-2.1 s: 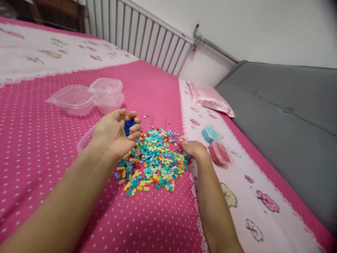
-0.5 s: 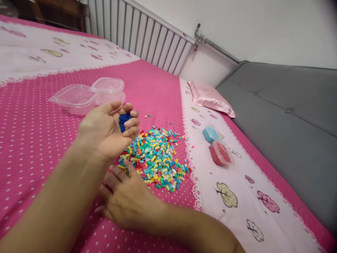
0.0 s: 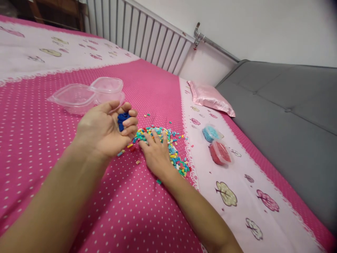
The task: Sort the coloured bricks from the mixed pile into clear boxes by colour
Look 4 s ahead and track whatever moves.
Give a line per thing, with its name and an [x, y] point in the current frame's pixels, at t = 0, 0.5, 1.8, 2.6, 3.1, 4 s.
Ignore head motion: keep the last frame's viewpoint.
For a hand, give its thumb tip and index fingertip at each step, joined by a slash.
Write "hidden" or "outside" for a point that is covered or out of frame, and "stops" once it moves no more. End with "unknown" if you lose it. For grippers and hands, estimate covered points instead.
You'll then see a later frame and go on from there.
handful of dark blue bricks: [123, 121] [122, 120] [147, 140] [132, 126] [121, 121] [115, 118]
left hand: [122, 104]/[123, 103] [122, 104]/[122, 103] [149, 130]/[151, 127] [134, 117]/[135, 114] [124, 111]/[124, 108] [118, 107]/[115, 104]
right hand: [144, 147]/[140, 144] [170, 134]/[169, 128] [181, 117]/[177, 113] [168, 136]/[170, 130] [171, 157]/[167, 163] [156, 160]/[152, 162]

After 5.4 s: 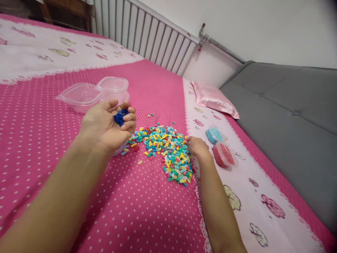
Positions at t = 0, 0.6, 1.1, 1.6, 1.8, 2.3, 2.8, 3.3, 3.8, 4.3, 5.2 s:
pile of mixed coloured bricks: [167, 149] [168, 148] [166, 150] [166, 150] [166, 150] [166, 150] [166, 151] [163, 152] [163, 153] [163, 153] [149, 146]
left hand: [119, 105]/[121, 101] [122, 106]/[123, 104] [122, 106]/[124, 103] [121, 106]/[122, 104] [121, 106]/[122, 103] [120, 106]/[120, 103] [124, 105]/[123, 102] [125, 105]/[123, 103] [124, 104]/[123, 101] [121, 101]/[119, 99] [113, 103]/[111, 101]
right hand: [191, 148]/[188, 142] [179, 132]/[173, 130] [175, 123]/[163, 124] [190, 128]/[185, 129] [189, 130]/[184, 132] [202, 127]/[193, 130] [185, 125]/[173, 130] [182, 119]/[167, 123] [209, 114]/[194, 116] [177, 193]/[197, 168] [154, 125]/[160, 122]

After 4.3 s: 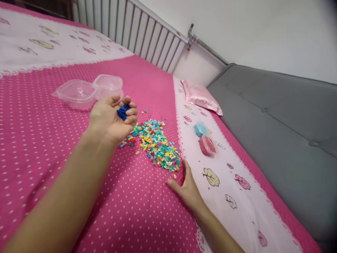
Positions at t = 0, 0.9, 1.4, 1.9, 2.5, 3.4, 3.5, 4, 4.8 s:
handful of dark blue bricks: [123, 112] [117, 112] [126, 116] [126, 116] [125, 115] [102, 111] [104, 112] hidden hidden
pile of mixed coloured bricks: [157, 144] [144, 139] [152, 137] [152, 137] [150, 137] [146, 139] [146, 139] [147, 139] [154, 137]
left hand: [122, 99]/[123, 98] [114, 101]/[115, 100] [126, 106]/[128, 106] [127, 107]/[129, 105] [125, 106]/[126, 105] [93, 93]/[104, 93] [95, 90]/[110, 94] [120, 84]/[128, 101] [151, 150]/[146, 124]
right hand: [169, 174]/[185, 155] [149, 120]/[153, 118] [174, 125]/[171, 121] [164, 128]/[160, 124] [158, 130]/[152, 124] [153, 135]/[152, 133] [153, 135]/[152, 133] [157, 138]/[155, 136] [156, 149]/[157, 124]

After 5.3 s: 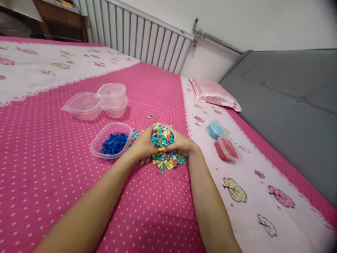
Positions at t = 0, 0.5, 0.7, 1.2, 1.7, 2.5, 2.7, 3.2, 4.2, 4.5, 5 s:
pile of mixed coloured bricks: [163, 143] [164, 143] [164, 145] [165, 149] [165, 147] [166, 147] [160, 146] stops
left hand: [161, 150]/[158, 128] [159, 138]/[159, 120] [158, 135]/[156, 119] [163, 137]/[162, 120] [159, 133]/[156, 125] [171, 146]/[167, 129] [159, 183]/[161, 156] [45, 204]/[37, 174] [34, 217]/[32, 183] unknown
right hand: [162, 153]/[159, 125] [168, 135]/[166, 119] [168, 134]/[166, 119] [168, 132]/[163, 120] [179, 133]/[174, 128] [176, 137]/[173, 132] [190, 152]/[191, 144] [213, 202]/[217, 187] [218, 203]/[219, 189] stops

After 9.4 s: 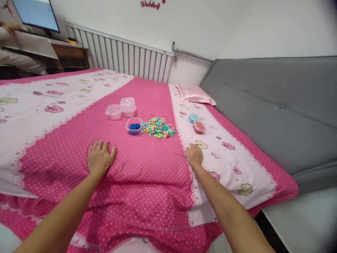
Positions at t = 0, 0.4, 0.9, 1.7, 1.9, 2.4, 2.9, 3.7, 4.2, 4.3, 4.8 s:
right hand: [188, 147]/[190, 144] [188, 147]/[190, 144] [188, 147]/[190, 144] [188, 147]/[190, 144] [188, 147]/[190, 144] [188, 147]/[190, 144] [188, 148]/[190, 144] [188, 147]/[190, 144] [188, 147]/[190, 144] [188, 147]/[190, 144] [188, 140]/[191, 138]

